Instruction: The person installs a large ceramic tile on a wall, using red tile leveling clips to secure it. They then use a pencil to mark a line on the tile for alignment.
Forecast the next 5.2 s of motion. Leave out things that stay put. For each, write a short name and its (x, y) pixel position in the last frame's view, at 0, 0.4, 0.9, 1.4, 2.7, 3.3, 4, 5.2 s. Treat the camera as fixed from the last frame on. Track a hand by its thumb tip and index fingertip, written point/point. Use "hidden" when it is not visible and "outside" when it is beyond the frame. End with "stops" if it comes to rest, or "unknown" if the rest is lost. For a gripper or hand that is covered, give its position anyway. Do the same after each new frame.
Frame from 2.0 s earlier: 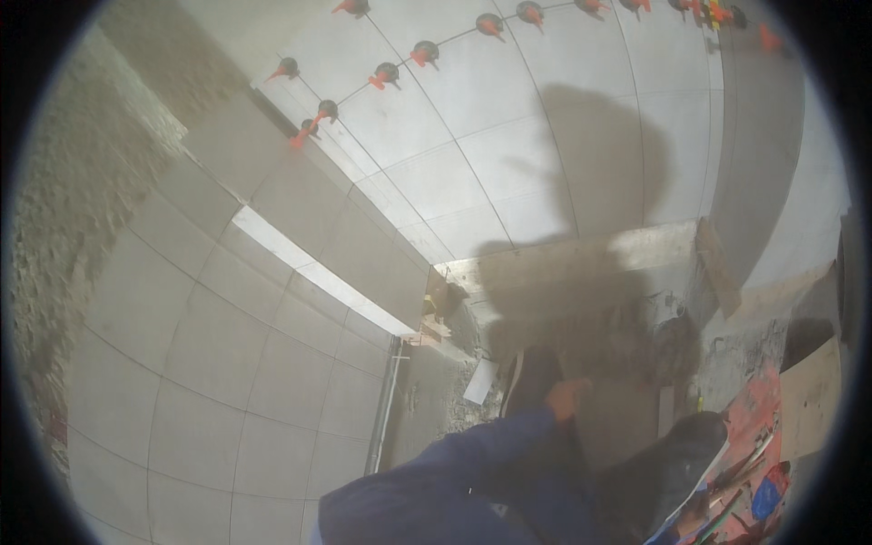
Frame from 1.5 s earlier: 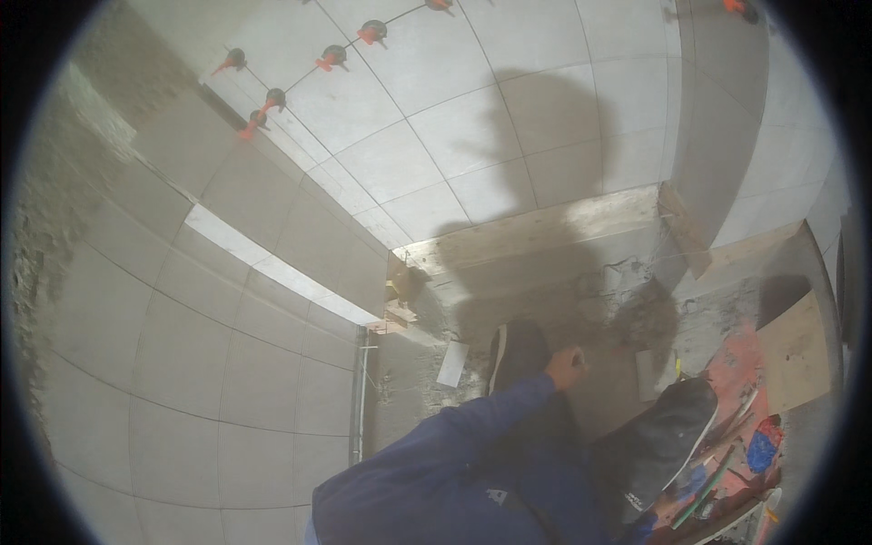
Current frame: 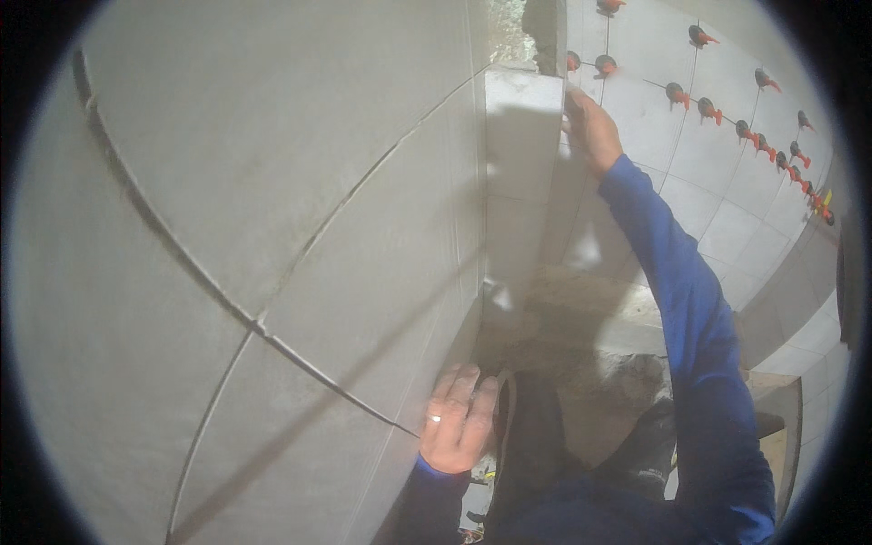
short dark pencil: hidden hidden hidden hidden hidden (638, 447) (669, 405) (657, 438)
left hand: (473, 402)/(489, 381) (481, 398)/(491, 379) (482, 394)/(491, 380) (473, 400)/(491, 381) (423, 378)/(422, 351) (584, 434)/(575, 399) (557, 371)/(564, 342) (587, 395)/(583, 374)
right hand: (576, 89)/(559, 85) (578, 79)/(565, 80) (553, 182)/(529, 186) (572, 79)/(555, 88) (649, 446)/(646, 441) (647, 441)/(644, 436) (697, 415)/(685, 418) (671, 434)/(667, 434)

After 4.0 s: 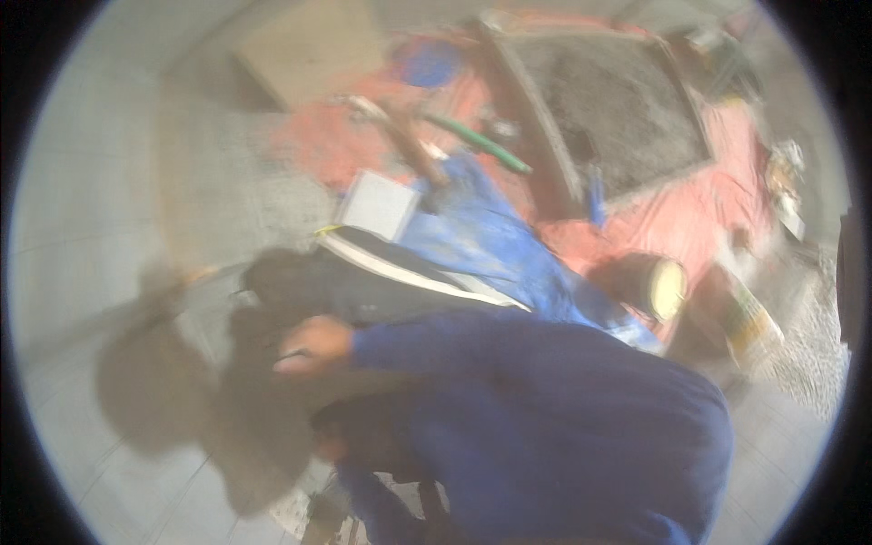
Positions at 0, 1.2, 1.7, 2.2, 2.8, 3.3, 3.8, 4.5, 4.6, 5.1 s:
short dark pencil: (292, 354) (325, 318) (322, 339) (352, 313) (287, 360) hidden hidden (464, 422) (473, 422) (475, 432)
left hand: (336, 419)/(309, 423) (336, 389)/(321, 394) (342, 396)/(330, 397) (291, 411)/(281, 407) (296, 352)/(293, 351) (288, 400)/(284, 403) (379, 454)/(381, 456) (468, 420)/(458, 423) (473, 419)/(464, 424) (509, 406)/(511, 409)
right hand: (284, 372)/(295, 358) (319, 334)/(320, 322) (324, 354)/(314, 343) (348, 329)/(347, 314) (540, 309)/(543, 294) (532, 286)/(532, 277) (527, 252)/(523, 243) (419, 86)/(414, 62) (357, 104)/(349, 78) (346, 259)/(329, 256)

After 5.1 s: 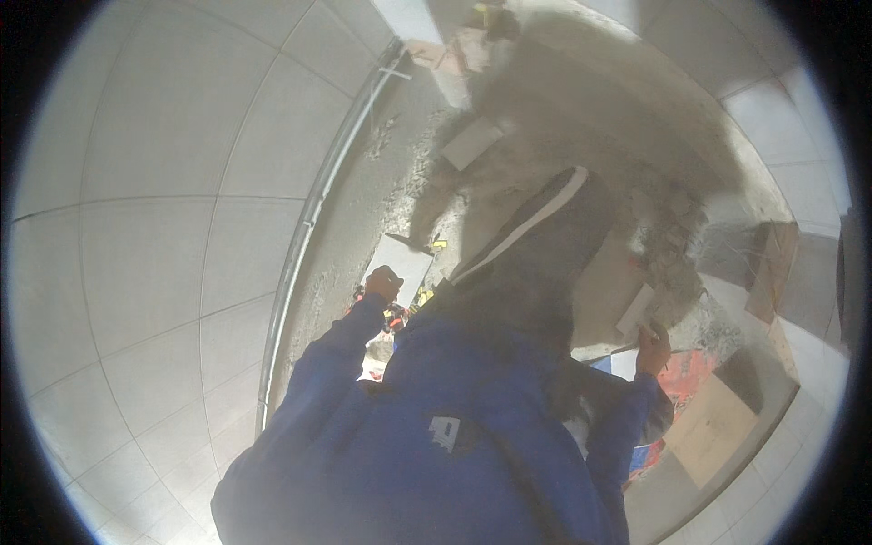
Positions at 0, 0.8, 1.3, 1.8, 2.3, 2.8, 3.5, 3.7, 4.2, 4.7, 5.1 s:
red and black tile leveling clip: hidden hidden hidden hidden hidden hidden hidden hidden hidden (342, 322) (445, 205)
left hand: (400, 281)/(394, 279) (401, 317)/(398, 314) (420, 263)/(417, 251) (461, 236)/(461, 229) (483, 249)/(482, 243) (390, 271)/(390, 268) (393, 277)/(389, 276) (399, 258)/(394, 257) (395, 250)/(387, 251) (346, 314)/(335, 314) (421, 212)/(424, 200)
right hand: (642, 328)/(654, 318) (638, 313)/(641, 300) (630, 311)/(637, 299) (620, 295)/(629, 280) (633, 300)/(644, 281) (639, 312)/(645, 302) (624, 307)/(631, 294) (616, 299)/(623, 288) (606, 293)/(614, 283) (635, 295)/(642, 280) (581, 263)/(592, 237)

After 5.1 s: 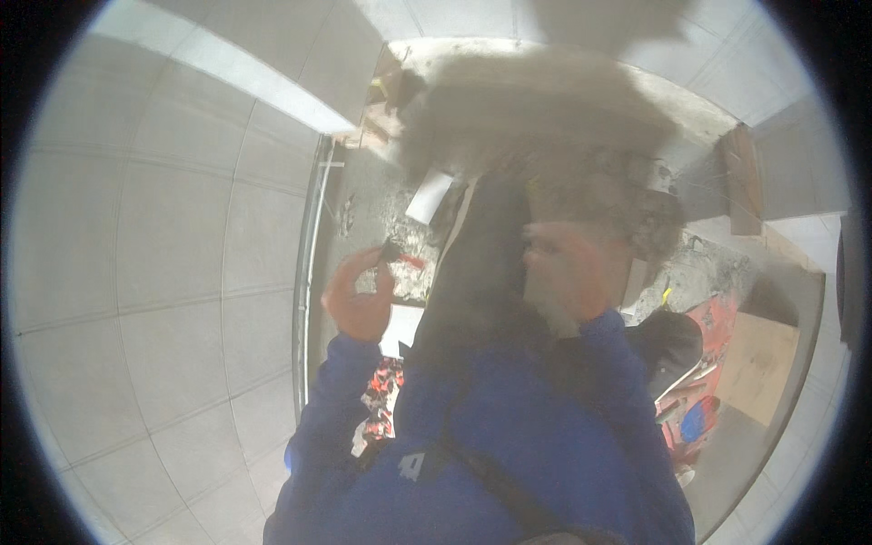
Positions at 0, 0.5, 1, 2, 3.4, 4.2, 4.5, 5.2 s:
red and black tile leveling clip: (399, 255) (582, 223) (629, 162) outside hidden hidden hidden hidden
left hand: (382, 267)/(379, 256) (569, 235)/(561, 180) (632, 187)/(636, 151) unknown
right hand: (536, 260)/(538, 233) (595, 240)/(592, 229) (646, 194)/(635, 178) outside unknown

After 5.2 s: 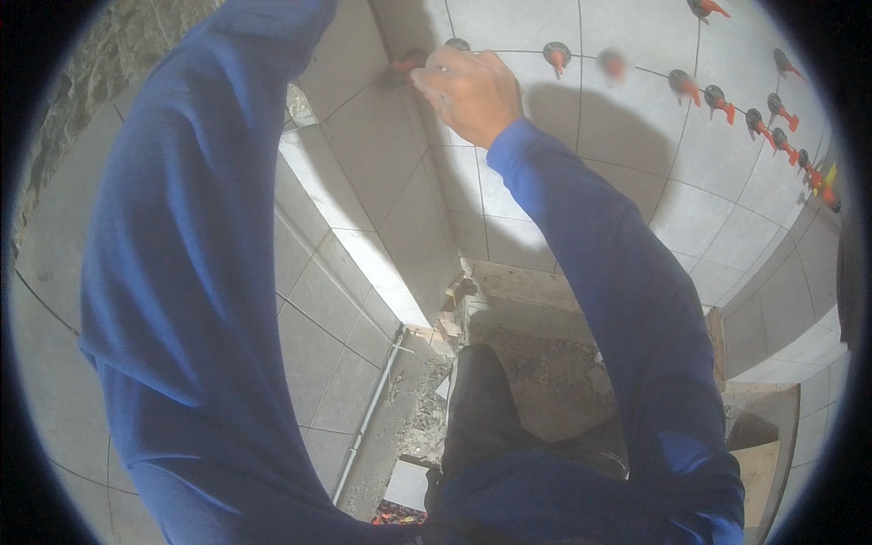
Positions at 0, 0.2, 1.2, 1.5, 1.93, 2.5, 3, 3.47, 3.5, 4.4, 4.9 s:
red and black tile leveling clip: (399, 71) (399, 71) (386, 76) (387, 73) (392, 71) (397, 69) (392, 70) (393, 72) (395, 72) (381, 79) (401, 74)
left hand: outside outside outside outside (379, 73)/(371, 63) (380, 75)/(374, 66) (374, 77)/(369, 68) (375, 75)/(362, 55) (374, 77)/(362, 57) (373, 66)/(358, 54) (376, 65)/(368, 61)
right hand: (425, 84)/(420, 83) (426, 81)/(419, 81) (416, 74)/(403, 68) (413, 75)/(404, 65) (420, 74)/(406, 58) (415, 71)/(398, 56) stops

